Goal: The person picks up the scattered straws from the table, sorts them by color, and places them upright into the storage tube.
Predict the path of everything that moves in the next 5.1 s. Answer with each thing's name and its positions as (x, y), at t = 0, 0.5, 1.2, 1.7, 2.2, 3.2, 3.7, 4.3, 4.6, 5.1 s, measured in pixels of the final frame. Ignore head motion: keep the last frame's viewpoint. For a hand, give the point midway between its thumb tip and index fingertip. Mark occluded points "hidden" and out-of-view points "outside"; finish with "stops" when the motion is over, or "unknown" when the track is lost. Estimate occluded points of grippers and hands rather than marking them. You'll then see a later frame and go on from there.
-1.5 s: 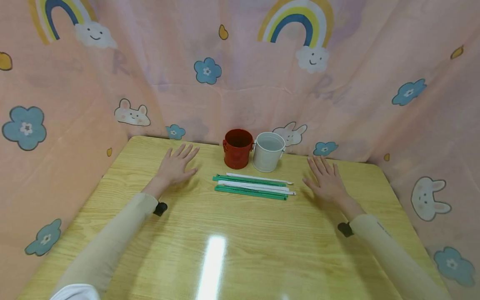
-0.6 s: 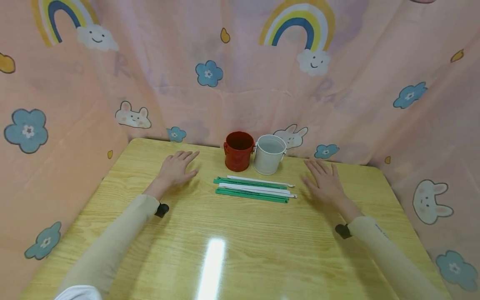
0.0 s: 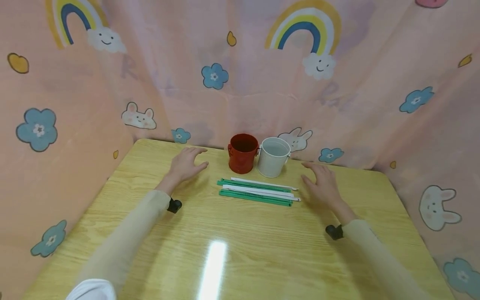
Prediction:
left hand: (215, 156) (225, 153) (235, 151) (240, 149) (242, 148) (247, 150) stops
right hand: (309, 169) (299, 169) (284, 173) (274, 183) (268, 182) (263, 184) (262, 185) (264, 183) (266, 185) (270, 182)

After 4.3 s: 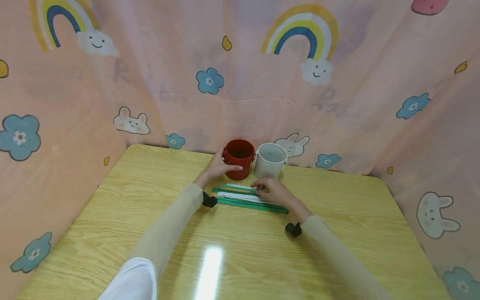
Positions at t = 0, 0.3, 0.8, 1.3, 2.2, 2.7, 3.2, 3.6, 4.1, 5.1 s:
green wrapped straw: (254, 191) (257, 191) (261, 188) (261, 180) (261, 163) (261, 147) (261, 134) (264, 124) (266, 125) (257, 138)
right hand: (260, 190) (262, 191) (267, 188) (270, 180) (269, 164) (269, 149) (269, 139) (270, 132) (268, 131) (262, 141)

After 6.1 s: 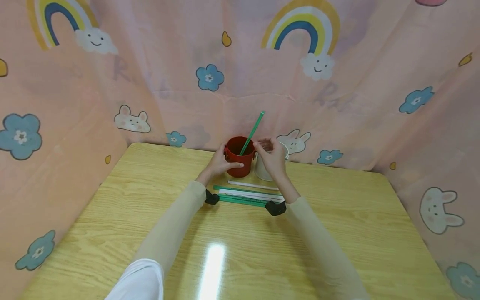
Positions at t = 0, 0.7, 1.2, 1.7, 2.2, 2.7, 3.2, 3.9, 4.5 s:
right hand: (263, 142) (264, 157) (262, 170) (260, 180) (260, 191) (259, 199) (260, 202) stops

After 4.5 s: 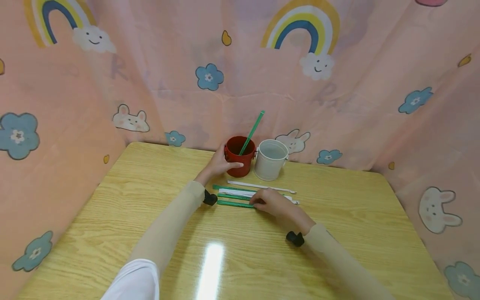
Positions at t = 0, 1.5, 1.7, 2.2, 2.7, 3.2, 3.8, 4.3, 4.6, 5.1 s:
green wrapped straw: (253, 206) (252, 166) (253, 162) (253, 145) (256, 131) (262, 126) (255, 135) (251, 138) (255, 143) (249, 141)
right hand: (259, 203) (261, 168) (261, 163) (262, 147) (264, 137) (268, 132) (263, 138) (260, 142) stops

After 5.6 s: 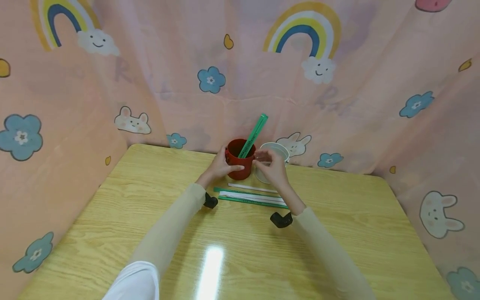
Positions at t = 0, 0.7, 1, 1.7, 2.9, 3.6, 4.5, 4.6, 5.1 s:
green wrapped straw: (253, 203) (253, 203) (253, 203) (253, 203) (254, 204) (254, 205) (259, 202) (260, 201) (265, 192)
right hand: (261, 157) (261, 172) (261, 182) (260, 197) (259, 202) (258, 204) (264, 203) (265, 202) (271, 194)

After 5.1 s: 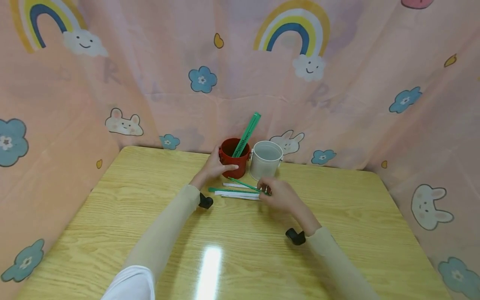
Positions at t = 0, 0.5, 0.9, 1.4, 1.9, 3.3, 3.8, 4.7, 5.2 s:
green wrapped straw: (259, 191) (262, 175) (262, 166) (262, 148) (262, 134) (256, 132) (249, 137) (244, 142) (244, 142)
right hand: (266, 192) (268, 176) (267, 166) (269, 151) (268, 138) (260, 136) (255, 139) (256, 147) (258, 155)

